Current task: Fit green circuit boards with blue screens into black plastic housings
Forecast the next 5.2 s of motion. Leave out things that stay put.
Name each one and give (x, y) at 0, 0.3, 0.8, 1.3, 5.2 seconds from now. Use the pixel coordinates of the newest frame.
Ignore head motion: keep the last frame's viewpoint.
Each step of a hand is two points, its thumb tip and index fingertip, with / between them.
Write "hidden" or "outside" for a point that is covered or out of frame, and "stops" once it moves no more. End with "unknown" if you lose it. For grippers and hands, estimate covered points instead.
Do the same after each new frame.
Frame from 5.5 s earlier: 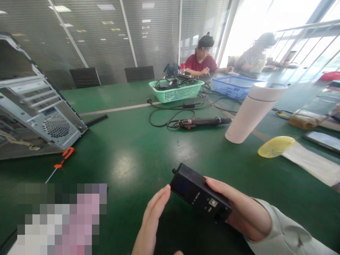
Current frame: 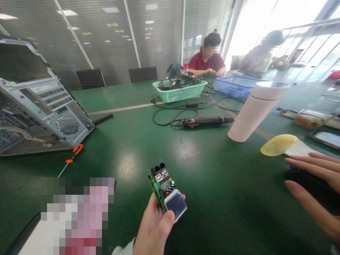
green circuit board with blue screen: (167, 192) (177, 197) (191, 221) (194, 196) (257, 176)
black plastic housing: (316, 184) (318, 185) (318, 185) (318, 185) (256, 177)
left hand: (171, 207)/(173, 192) (182, 217)/(173, 187) (187, 234)/(190, 202) (179, 225)/(175, 185) (174, 214)/(181, 191)
right hand: (288, 181)/(283, 161) (237, 192)/(226, 175) (191, 240)/(181, 198) (203, 201)/(199, 197) (247, 184)/(244, 164)

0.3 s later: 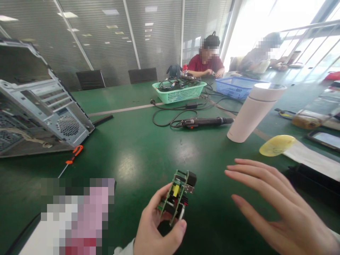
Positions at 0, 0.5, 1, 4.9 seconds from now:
green circuit board with blue screen: (177, 198) (191, 220) (194, 196) (256, 176)
black plastic housing: (316, 186) (316, 186) (316, 186) (255, 177)
left hand: (182, 217)/(173, 188) (187, 234)/(190, 202) (179, 225)/(175, 185) (174, 215)/(181, 191)
right hand: (236, 192)/(225, 175) (191, 239)/(181, 198) (202, 201)/(199, 197) (246, 185)/(243, 165)

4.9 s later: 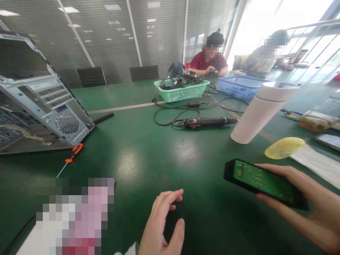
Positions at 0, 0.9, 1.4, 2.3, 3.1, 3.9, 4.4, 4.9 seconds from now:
green circuit board with blue screen: (263, 181) (200, 186) (202, 196) (201, 198) (207, 208) (206, 213) (201, 214) hidden
black plastic housing: (265, 184) (203, 192) (209, 201) (204, 199) (212, 208) (216, 215) (223, 217) (225, 220)
left hand: (175, 218)/(183, 194) (174, 222)/(176, 188) (181, 233)/(174, 191) (174, 213)/(173, 188) (183, 221)/(183, 203) (183, 226)/(185, 213) unknown
right hand: (252, 189)/(249, 168) (201, 196)/(198, 186) (202, 183)/(211, 227) (207, 204)/(201, 185) (208, 221)/(205, 190) (208, 222)/(205, 181) (213, 212)/(205, 187) (210, 221)/(197, 179)

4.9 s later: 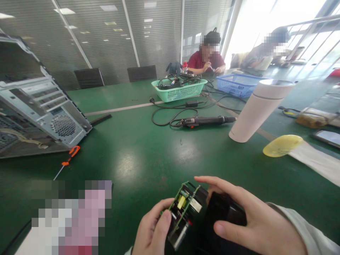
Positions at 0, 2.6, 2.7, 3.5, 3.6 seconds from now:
green circuit board with blue screen: hidden (171, 196) (172, 196) (191, 230) (190, 216)
black plastic housing: (222, 223) hidden hidden (317, 185) (317, 185)

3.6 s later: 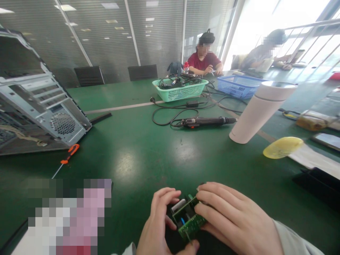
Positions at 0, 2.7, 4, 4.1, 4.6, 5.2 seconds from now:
green circuit board with blue screen: (190, 216) (267, 180) (213, 195) (216, 183) (212, 167) (212, 170)
black plastic housing: (321, 188) (269, 184) (219, 195) (221, 187) (214, 173) (213, 173)
left hand: (188, 242)/(180, 197) (175, 219)/(184, 199) (176, 223)/(172, 188) (176, 221)/(176, 191) (178, 218)/(187, 201) (177, 218)/(188, 206)
right hand: (205, 216)/(195, 209) (257, 192)/(260, 172) (216, 175)/(208, 195) (219, 172)/(210, 191) (212, 172)/(202, 177) (218, 168)/(202, 174)

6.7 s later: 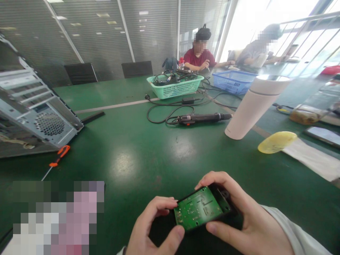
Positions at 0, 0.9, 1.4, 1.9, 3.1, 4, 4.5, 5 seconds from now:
green circuit board with blue screen: (199, 209) (193, 214) (191, 219) (175, 205) (166, 198) (165, 197) (164, 199) (163, 200)
black plastic housing: (205, 210) (210, 218) (212, 221) (211, 220) (209, 175) (243, 169) (272, 176) (312, 185)
left hand: (176, 225)/(175, 207) (173, 220)/(182, 205) unknown
right hand: (209, 215)/(201, 188) (199, 220)/(197, 190) (201, 232)/(192, 191) (199, 219)/(191, 173) (215, 167)/(193, 178) (241, 175)/(240, 157) unknown

